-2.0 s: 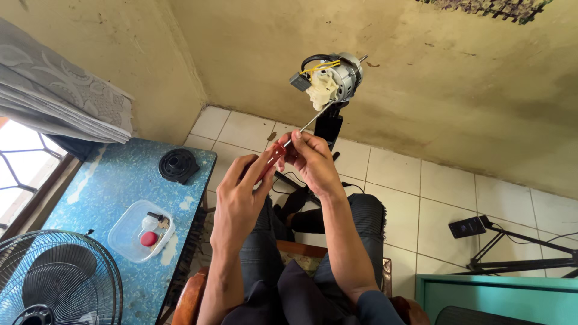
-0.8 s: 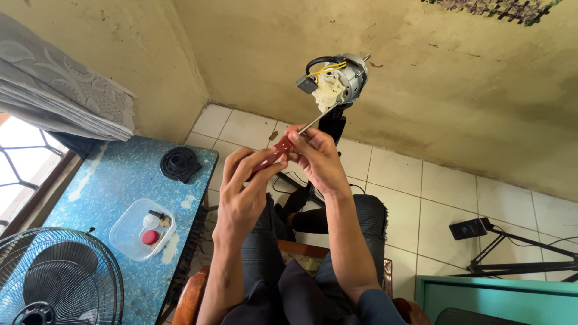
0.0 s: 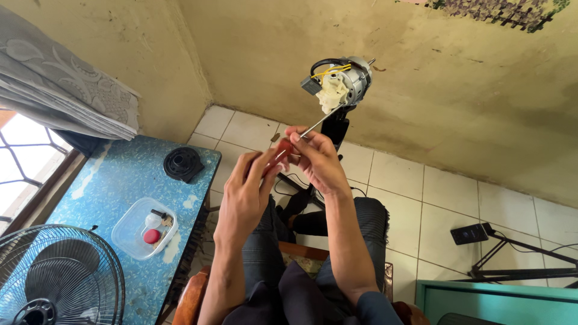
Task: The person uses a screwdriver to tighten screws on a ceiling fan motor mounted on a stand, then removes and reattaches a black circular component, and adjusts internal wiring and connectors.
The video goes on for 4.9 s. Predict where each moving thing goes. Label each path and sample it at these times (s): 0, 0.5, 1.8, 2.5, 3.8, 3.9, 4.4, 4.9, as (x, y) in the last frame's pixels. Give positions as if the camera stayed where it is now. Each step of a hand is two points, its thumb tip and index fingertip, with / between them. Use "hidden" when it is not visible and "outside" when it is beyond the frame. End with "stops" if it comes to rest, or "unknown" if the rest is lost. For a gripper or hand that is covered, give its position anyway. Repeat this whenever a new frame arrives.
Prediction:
left hand: (277, 169)/(274, 146) (277, 170)/(274, 150) (272, 165)/(261, 141) (275, 168)/(266, 146) (272, 166)/(257, 151) (269, 164)/(257, 150) (277, 168)/(262, 149) (284, 171)/(266, 149)
right hand: (298, 136)/(289, 133) (293, 143)/(287, 147) (295, 145)/(287, 140) (296, 143)/(288, 136) (295, 143)/(285, 142) (294, 143)/(283, 143) (294, 137)/(285, 141) (301, 135)/(298, 155)

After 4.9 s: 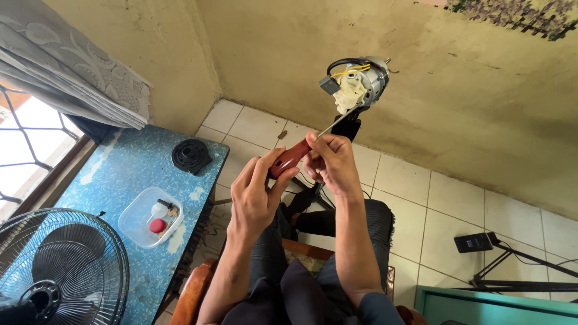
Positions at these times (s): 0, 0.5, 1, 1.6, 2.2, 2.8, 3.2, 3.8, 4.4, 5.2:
left hand: (297, 169)/(280, 146) (288, 163)/(280, 155) (298, 169)/(282, 152) (295, 168)/(282, 149) (292, 177)/(291, 148) (294, 170)/(281, 149) (292, 171)/(278, 147) (287, 160)/(276, 144) (276, 173)/(282, 140) (295, 167)/(276, 146)
right hand: (315, 134)/(310, 154) (312, 135)/(310, 155) (319, 134)/(316, 154) (321, 134)/(319, 155) (330, 140)/(320, 154) (319, 134)/(318, 158) (316, 134)/(310, 149) (315, 129)/(310, 151) (315, 136)/(299, 142) (320, 131)/(313, 149)

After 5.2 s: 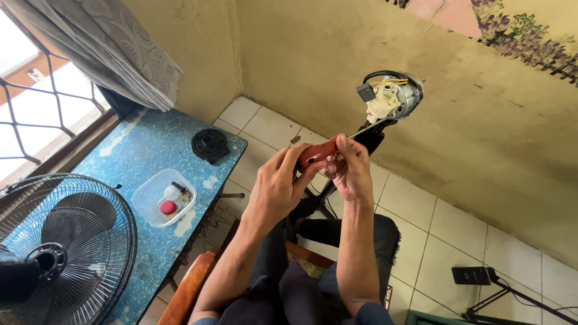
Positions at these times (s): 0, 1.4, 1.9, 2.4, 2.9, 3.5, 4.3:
red-handled screwdriver: (343, 141) (346, 139) (349, 144) (420, 148) (443, 154) (424, 119) (420, 136)
left hand: (323, 166)/(308, 143) (321, 167)/(310, 142) (324, 177)/(317, 145) (369, 153)/(367, 116) (388, 106)/(378, 74) (385, 89)/(388, 71) (391, 128)/(379, 89)
right hand: (346, 137)/(336, 153) (349, 136)/(332, 144) (350, 143)/(333, 146) (414, 149)/(399, 151) (427, 137)/(429, 130) (406, 106)/(416, 91) (399, 127)/(408, 108)

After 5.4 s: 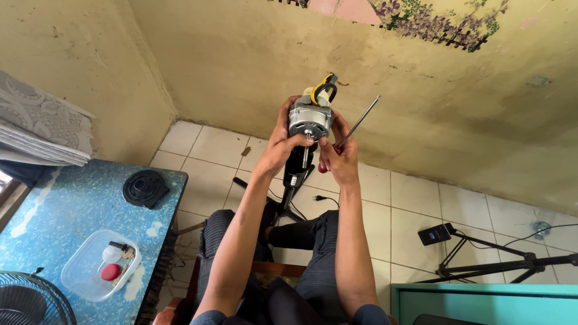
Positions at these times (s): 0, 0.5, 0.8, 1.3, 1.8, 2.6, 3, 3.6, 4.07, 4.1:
red-handled screwdriver: (348, 136) (346, 135) (343, 132) (342, 127) (346, 144) (255, 161) (166, 182) (121, 217) stops
silver fan motor: (310, 117) (310, 116) (311, 112) (312, 111) (312, 109) (323, 99) stops
left hand: (309, 143)/(300, 96) (309, 139)/(297, 96) (309, 125)/(295, 94) (310, 122)/(297, 94) (297, 130)/(277, 101) (219, 156)/(222, 148) (152, 194)/(147, 188) (91, 246)/(82, 234) (117, 253)/(114, 241) (120, 253)/(115, 241)
right hand: (322, 138)/(331, 112) (323, 134)/(332, 111) (327, 128)/(330, 106) (330, 125)/(329, 106) (329, 133)/(330, 121) (233, 163)/(232, 166) (152, 201)/(145, 198) (104, 235)/(99, 218) (103, 233)/(105, 219) (103, 234)/(105, 220)

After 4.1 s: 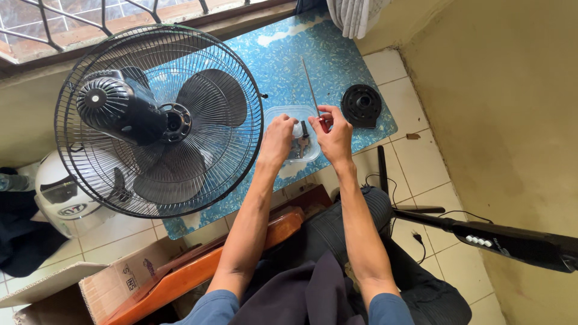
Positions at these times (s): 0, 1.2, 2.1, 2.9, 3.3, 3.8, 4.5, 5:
red-handled screwdriver: (318, 114) (319, 120) (305, 122) stops
black circular motor cover: (361, 106) (361, 106) (361, 106) (361, 106) (361, 106) (361, 98) (399, 110) (509, 204)
left hand: (290, 134)/(296, 122) (289, 131)/(290, 127) (398, 179)/(408, 139) (491, 222)/(508, 188) (413, 130)/(416, 117) (361, 116)/(350, 91) (382, 117)/(376, 91) (477, 198)/(488, 163)
right hand: (309, 117)/(318, 108) (320, 120)/(321, 118) (410, 161)/(406, 122) (517, 236)/(527, 191) (421, 172)/(417, 157) (368, 118)/(379, 105) (400, 123)/(419, 111) (500, 218)/(530, 217)

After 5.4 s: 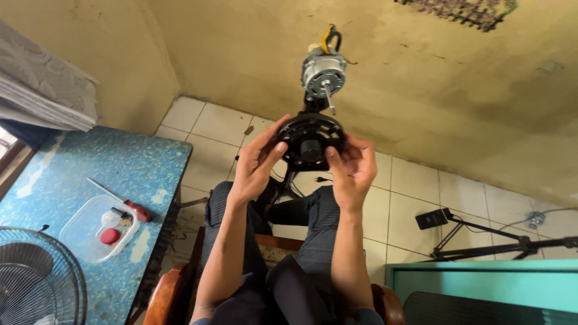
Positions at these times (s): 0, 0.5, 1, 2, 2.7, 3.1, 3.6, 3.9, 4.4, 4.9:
black circular motor cover: (311, 142) (341, 114) (334, 94) (327, 85) (327, 79) (327, 80) (330, 84) (325, 79) stops
left hand: (286, 144)/(287, 116) (314, 111)/(316, 95) (308, 88)/(310, 76) (307, 77)/(305, 54) (307, 71)/(307, 57) (306, 72)/(307, 61) (305, 79)/(301, 56) (362, 120)/(368, 96) (428, 170)/(434, 136) (387, 182)/(392, 154)
right hand: (330, 150)/(343, 138) (360, 120)/(370, 109) (351, 99)/(359, 92) (343, 91)/(352, 85) (345, 86)/(353, 83) (344, 89)/(352, 85) (349, 96)/(360, 85) (376, 120)/(385, 98) (437, 189)/(439, 151) (382, 206)/(384, 163)

